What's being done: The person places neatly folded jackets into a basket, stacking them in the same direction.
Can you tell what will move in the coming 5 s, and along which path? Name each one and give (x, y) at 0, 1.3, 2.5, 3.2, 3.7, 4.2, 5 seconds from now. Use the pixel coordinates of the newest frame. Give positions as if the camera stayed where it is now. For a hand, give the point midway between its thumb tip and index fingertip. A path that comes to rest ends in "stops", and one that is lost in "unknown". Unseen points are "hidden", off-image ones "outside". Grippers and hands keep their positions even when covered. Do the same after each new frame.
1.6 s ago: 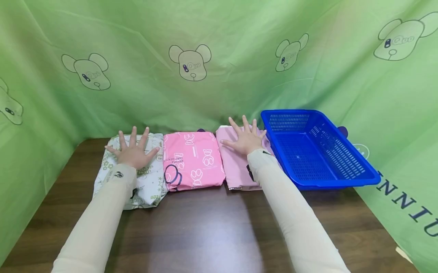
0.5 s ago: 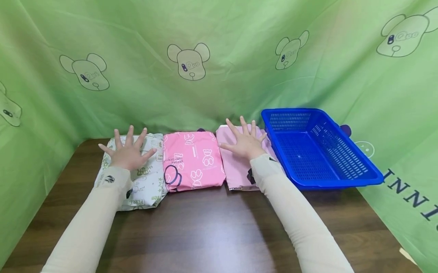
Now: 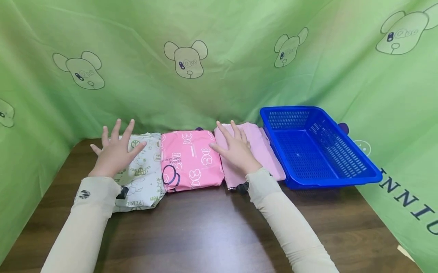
folded white jacket with green print: (129, 171) (129, 171) (125, 171) (124, 173) (123, 174) (121, 174) (116, 168)
left hand: (150, 131) (121, 159) (113, 175) (110, 176) (109, 175) (110, 176) (103, 168)
right hand: (226, 133) (173, 188) (165, 181) (156, 172) (154, 172) (155, 173) (155, 166)

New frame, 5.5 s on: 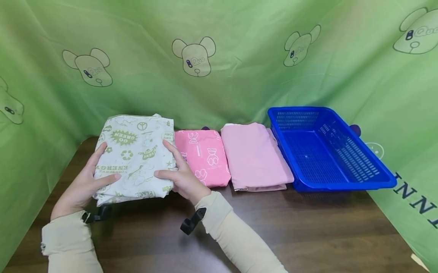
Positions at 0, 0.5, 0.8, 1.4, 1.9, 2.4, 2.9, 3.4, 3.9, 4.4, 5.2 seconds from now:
folded white jacket with green print: (136, 158) (152, 153) (164, 151) (182, 148) (198, 150) (217, 151) (240, 142) (268, 135) (298, 133) (317, 139) (330, 145)
left hand: (123, 159) (141, 155) (151, 153) (169, 155) (184, 161) (205, 161) (223, 151) (252, 141) (283, 138) (304, 144) (318, 156)
right hand: (172, 156) (187, 153) (199, 152) (220, 152) (237, 151) (259, 150) (282, 143) (314, 138) (346, 137) (367, 142) (379, 145)

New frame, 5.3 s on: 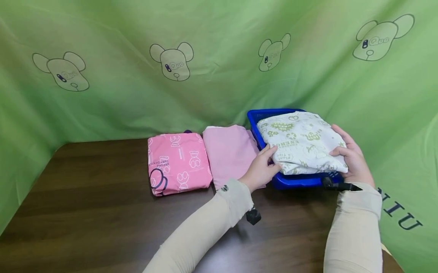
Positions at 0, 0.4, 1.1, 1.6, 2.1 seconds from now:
folded white jacket with green print: (301, 143) (295, 150) stops
left hand: (292, 155) (297, 162) (285, 165) (264, 160) (223, 146)
right hand: (342, 139) (335, 139) (324, 135) (308, 132) (285, 133)

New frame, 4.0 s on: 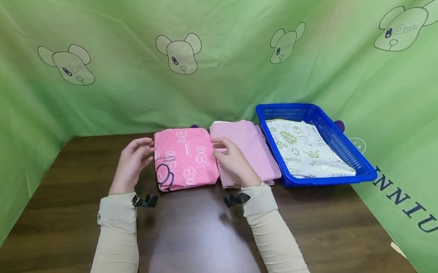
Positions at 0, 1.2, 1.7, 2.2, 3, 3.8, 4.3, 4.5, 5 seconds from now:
folded bright pink patterned jacket: (185, 159) (182, 159) (176, 162) (174, 164) (174, 166) (175, 164) (175, 161) (174, 159) (178, 155)
left hand: (163, 143) (171, 158) (164, 161) (162, 162) (163, 163) (165, 161) (163, 158) (163, 157) (165, 152)
right hand: (224, 146) (212, 157) (210, 159) (210, 156) (205, 160) (206, 159) (206, 155) (206, 154) (211, 148)

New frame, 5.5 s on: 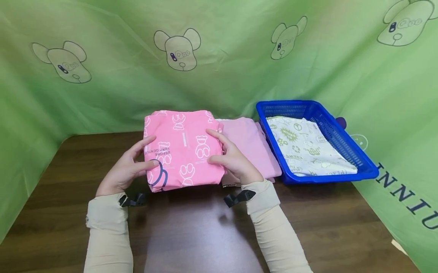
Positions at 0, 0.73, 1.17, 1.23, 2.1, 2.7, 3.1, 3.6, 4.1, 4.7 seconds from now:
folded bright pink patterned jacket: (183, 149) (199, 145) (209, 143) (210, 143) (227, 140) (242, 134) (257, 128) (281, 126) (302, 127) (317, 134)
left hand: (168, 149) (182, 149) (192, 149) (193, 149) (211, 148) (223, 142) (237, 136) (262, 135) (284, 137) (302, 143)
right hand: (219, 145) (235, 141) (245, 139) (247, 138) (266, 135) (282, 129) (298, 125) (322, 122) (343, 124) (360, 128)

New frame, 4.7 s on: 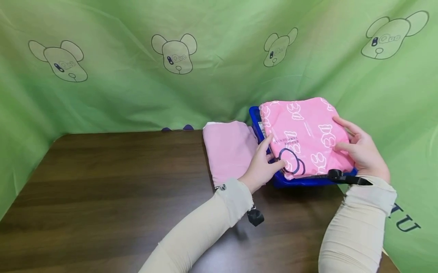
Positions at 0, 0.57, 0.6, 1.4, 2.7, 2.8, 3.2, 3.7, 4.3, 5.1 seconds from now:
folded bright pink patterned jacket: (305, 138) (304, 140) (304, 140) (300, 147) stops
left hand: (291, 146) (294, 150) (294, 150) (299, 163) (269, 154) (263, 152) (247, 146) (229, 147) (216, 151) (221, 158)
right hand: (345, 133) (340, 135) (340, 135) (333, 142) (319, 134) (315, 134) (298, 133) (276, 133) (254, 141) (255, 147)

